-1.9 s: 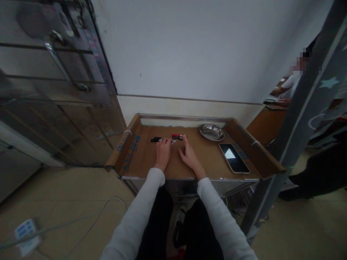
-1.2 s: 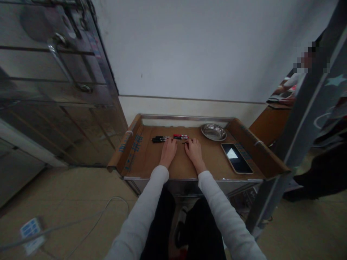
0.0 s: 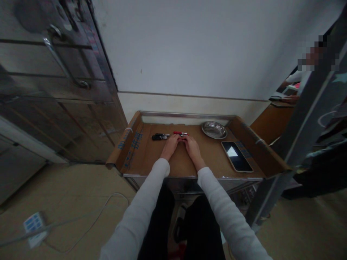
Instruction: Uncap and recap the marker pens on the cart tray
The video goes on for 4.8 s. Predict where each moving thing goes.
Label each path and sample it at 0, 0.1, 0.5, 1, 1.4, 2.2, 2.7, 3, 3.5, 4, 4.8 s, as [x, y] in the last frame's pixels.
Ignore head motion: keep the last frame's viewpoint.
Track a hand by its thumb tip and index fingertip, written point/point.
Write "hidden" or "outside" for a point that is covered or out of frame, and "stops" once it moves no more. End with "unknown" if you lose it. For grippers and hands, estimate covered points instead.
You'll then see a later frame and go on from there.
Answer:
black marker pen: [182, 137] [181, 137] [181, 136] [181, 139] [162, 141] [159, 139] stops
left hand: [180, 139]/[182, 140] [179, 138]/[182, 138] [179, 138]/[182, 134] [182, 141]/[183, 139] [167, 142]/[168, 140] [174, 139]/[176, 136] [178, 136]/[178, 134] [179, 136]/[179, 135] [178, 136]/[179, 136] [179, 136]/[180, 136] [185, 138]/[187, 138]
right hand: [184, 140]/[181, 139] [184, 140]/[180, 138] [189, 139]/[187, 138] [190, 141]/[187, 139] [182, 145]/[179, 133] [187, 139]/[185, 138] [191, 144]/[183, 141] [190, 147]/[181, 146] [185, 148]/[179, 150] [184, 145]/[183, 145] [190, 139]/[187, 139]

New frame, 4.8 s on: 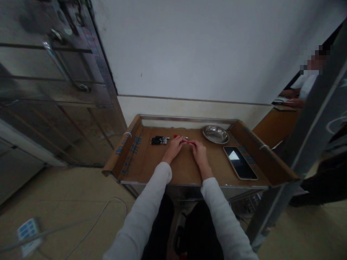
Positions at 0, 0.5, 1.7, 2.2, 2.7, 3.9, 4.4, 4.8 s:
red marker pen: [181, 138] [182, 138] [162, 146] [160, 147] [160, 147] [184, 139] [183, 138] [181, 138]
left hand: [186, 143]/[188, 143] [181, 141]/[186, 136] [166, 146]/[168, 145] [176, 152]/[180, 153] [173, 151]/[177, 151] [178, 142]/[184, 132] [177, 137]/[180, 135] [175, 136]/[178, 136]
right hand: [191, 144]/[188, 143] [190, 145]/[186, 144] [189, 150]/[187, 141] [190, 152]/[186, 148] [190, 152]/[185, 148] [188, 138]/[185, 139] [190, 138]/[189, 137] [190, 139]/[191, 136]

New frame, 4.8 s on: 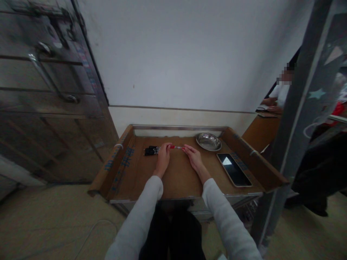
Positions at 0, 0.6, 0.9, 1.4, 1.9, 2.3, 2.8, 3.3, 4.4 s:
black marker pen: [152, 154] [152, 154] [152, 154] [152, 154] [152, 154] [151, 154] [156, 160] [175, 149] [174, 151]
left hand: [169, 145]/[172, 145] [169, 146]/[172, 146] [167, 145]/[170, 145] [170, 148]/[171, 148] [172, 152]/[172, 152] [165, 150]/[166, 150] [156, 160]/[156, 160] [178, 149]/[179, 143] [169, 152]/[172, 150]
right hand: [185, 148]/[185, 145] [181, 151]/[181, 148] [183, 150]/[184, 147] [176, 154]/[174, 154] [180, 152]/[178, 153] [180, 152]/[179, 153] [174, 151]/[172, 152] [177, 150]/[174, 152] [173, 159]/[169, 159]

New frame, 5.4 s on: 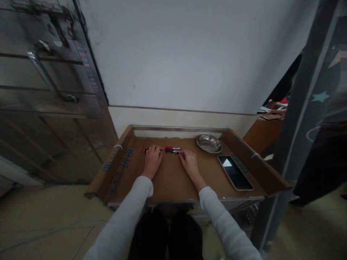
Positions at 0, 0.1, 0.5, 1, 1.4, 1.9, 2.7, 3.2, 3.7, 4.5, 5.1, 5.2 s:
black marker pen: [153, 153] [153, 153] [164, 160] [176, 153] [170, 153] [171, 157] [173, 155] stops
black marker pen: [151, 150] [151, 150] [151, 150] [151, 150] [151, 150] [151, 150] [151, 150] [152, 151] [153, 156] [178, 152] [171, 161] [173, 163]
left hand: [162, 152]/[162, 150] [153, 153]/[154, 150] [161, 162]/[161, 159] [174, 155]/[175, 150] [164, 151]/[163, 148] [169, 158]/[171, 157] [169, 157]/[171, 156] [157, 153]/[159, 150] [151, 159]/[151, 157] [180, 153]/[178, 147] [165, 158]/[165, 156] [168, 162]/[169, 162]
right hand: [181, 153]/[180, 154] [182, 154]/[180, 155] [175, 156]/[173, 154] [180, 154]/[176, 153] [179, 155]/[178, 153] [174, 160]/[170, 160] [179, 157]/[178, 157] [181, 157]/[180, 158] [178, 158]/[175, 157] [182, 155]/[178, 157] [183, 156]/[181, 154] [183, 156]/[183, 154]

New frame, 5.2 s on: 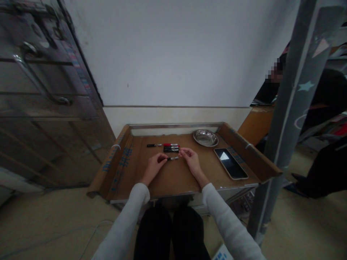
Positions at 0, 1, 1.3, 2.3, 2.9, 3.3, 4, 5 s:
black marker pen: [155, 145] [155, 145] [155, 145] [154, 146] [163, 154] [179, 150] [171, 167] [172, 155]
left hand: [167, 159]/[167, 158] [169, 160]/[171, 155] [171, 157]/[172, 157] [152, 148]/[152, 145] [160, 157]/[161, 155] [183, 151]/[184, 145] [165, 168]/[166, 165] [172, 158]/[174, 157]
right hand: [180, 152]/[180, 150] [178, 161]/[178, 162] [179, 158]/[177, 158] [173, 158]/[172, 155] [178, 148]/[174, 149] [182, 150]/[179, 151] [181, 153]/[180, 149] [176, 158]/[173, 157]

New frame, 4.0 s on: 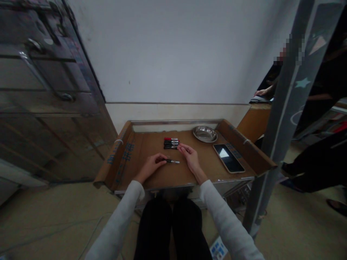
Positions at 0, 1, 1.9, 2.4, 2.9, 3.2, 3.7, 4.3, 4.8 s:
black marker pen: [171, 161] [173, 150] stops
left hand: [166, 162]/[167, 160] [172, 153]/[174, 152] [156, 152]/[153, 147] [156, 151]/[153, 148] [168, 152]/[169, 151] [170, 153]/[169, 152] [171, 152]/[171, 151] stops
right hand: [181, 148]/[180, 145] [176, 153]/[174, 152] [187, 150]/[188, 145] [188, 150]/[188, 146] [182, 151]/[179, 150] [179, 152]/[178, 151] stops

